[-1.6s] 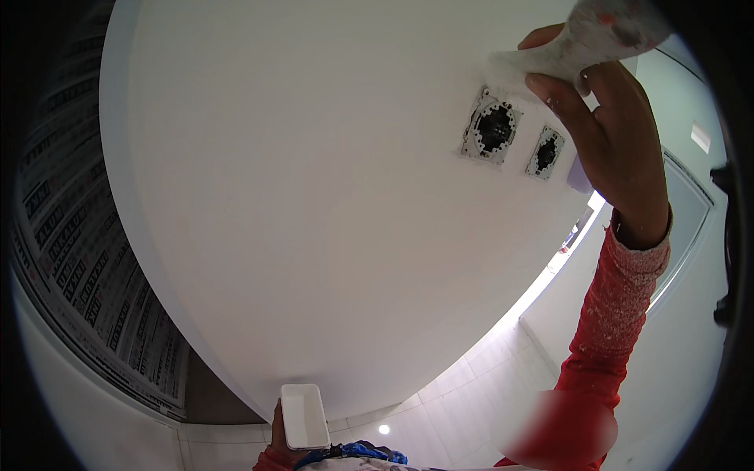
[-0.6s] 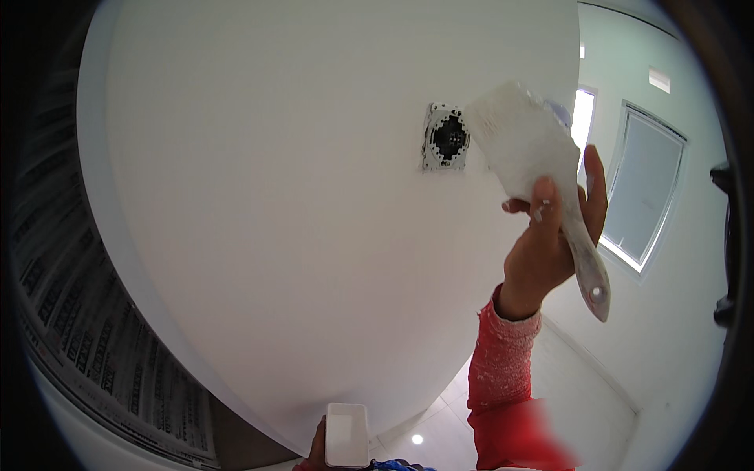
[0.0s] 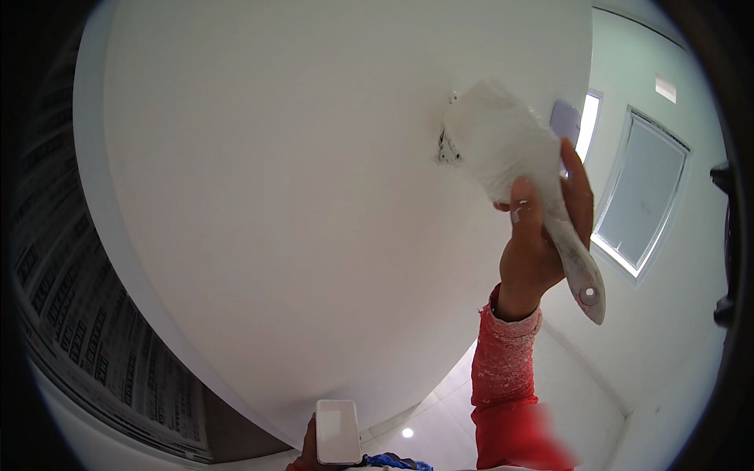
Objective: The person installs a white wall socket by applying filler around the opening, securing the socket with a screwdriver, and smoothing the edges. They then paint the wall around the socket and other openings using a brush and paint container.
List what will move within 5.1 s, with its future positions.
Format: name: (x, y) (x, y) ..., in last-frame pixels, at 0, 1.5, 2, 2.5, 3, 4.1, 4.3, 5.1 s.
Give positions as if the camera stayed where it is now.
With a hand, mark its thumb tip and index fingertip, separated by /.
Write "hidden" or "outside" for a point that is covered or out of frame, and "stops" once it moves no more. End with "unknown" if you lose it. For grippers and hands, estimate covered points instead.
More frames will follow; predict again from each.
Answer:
wide white paintbrush: (528, 174) (507, 198) (504, 223) (511, 256) (466, 228) (499, 223) (502, 215) (561, 188)
white rectangular paint container: (338, 432) (346, 429) (348, 427) (345, 429) (342, 430) (354, 426) stops
right hand: (519, 175)/(563, 139) (489, 206)/(535, 160) (495, 243)/(538, 204) (523, 303)/(524, 254) (465, 268)/(482, 225) (505, 260)/(512, 214) (499, 243)/(510, 205) (580, 217)/(571, 199)

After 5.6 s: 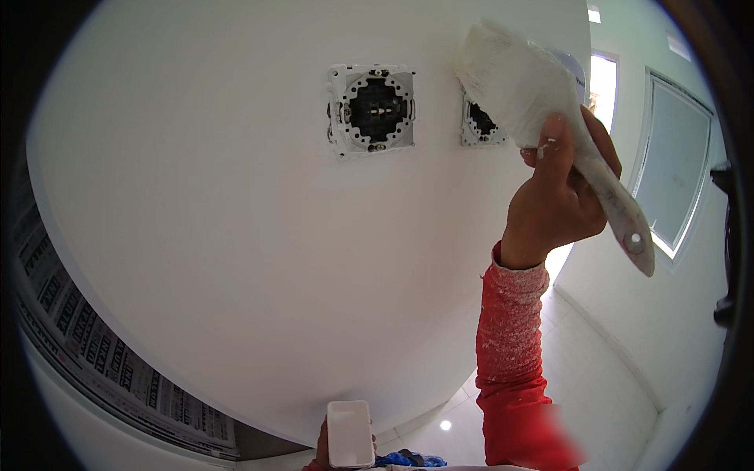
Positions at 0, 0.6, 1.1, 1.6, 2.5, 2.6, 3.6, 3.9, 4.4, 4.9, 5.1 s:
wide white paintbrush: (549, 118) (565, 121) (562, 214) (561, 113) (551, 79) (542, 74) (584, 77) (568, 62) (590, 61) (558, 48) (592, 54)
right hand: (548, 118)/(581, 116) (562, 124)/(593, 120) (582, 209)/(593, 195) (562, 82)/(566, 81) (560, 34)/(564, 34) (555, 36)/(560, 35) (561, 96)/(569, 78) (539, 80)/(545, 60) (561, 76)/(559, 58) (512, 79)/(510, 52) (546, 68)/(541, 42)

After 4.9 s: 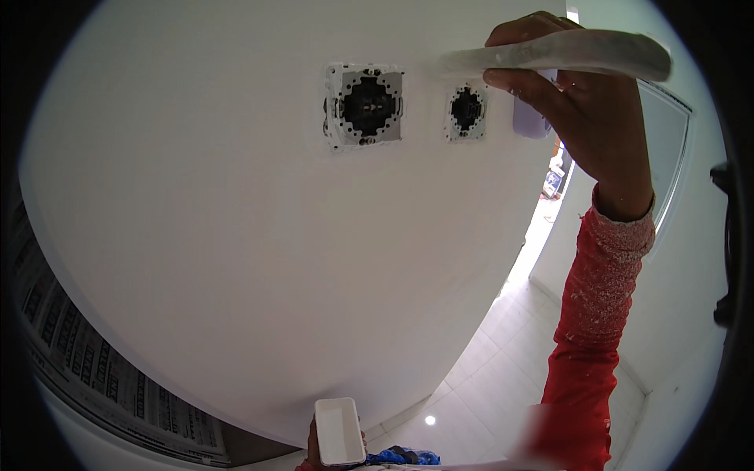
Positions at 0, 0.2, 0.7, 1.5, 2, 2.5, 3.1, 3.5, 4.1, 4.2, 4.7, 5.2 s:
wide white paintbrush: (548, 54) (578, 61) (646, 117) (550, 134) (564, 133) (554, 176) (537, 214) (513, 213) (482, 223) (495, 228) (484, 223) (550, 142)
white rectangular paint container: (339, 431) (342, 431) (340, 429) (361, 428) (381, 429) (366, 430) (359, 432) (348, 432) stops
left hand: (315, 414)/(353, 413) (317, 415)/(355, 413) (317, 411)/(352, 409) (335, 412)/(369, 407) (353, 418)/(392, 411) (336, 415)/(383, 413) (330, 415)/(378, 418) (320, 416)/(369, 418) stops
right hand: (502, 81)/(501, 56) (534, 72)/(531, 48) (641, 138)/(652, 112) (532, 142)/(560, 110) (551, 144)/(579, 113) (548, 189)/(575, 157) (513, 226)/(545, 208) (482, 207)/(518, 195) (447, 230)/(491, 210) (474, 233)/(514, 219) (459, 233)/(499, 214) (528, 149)/(582, 112)

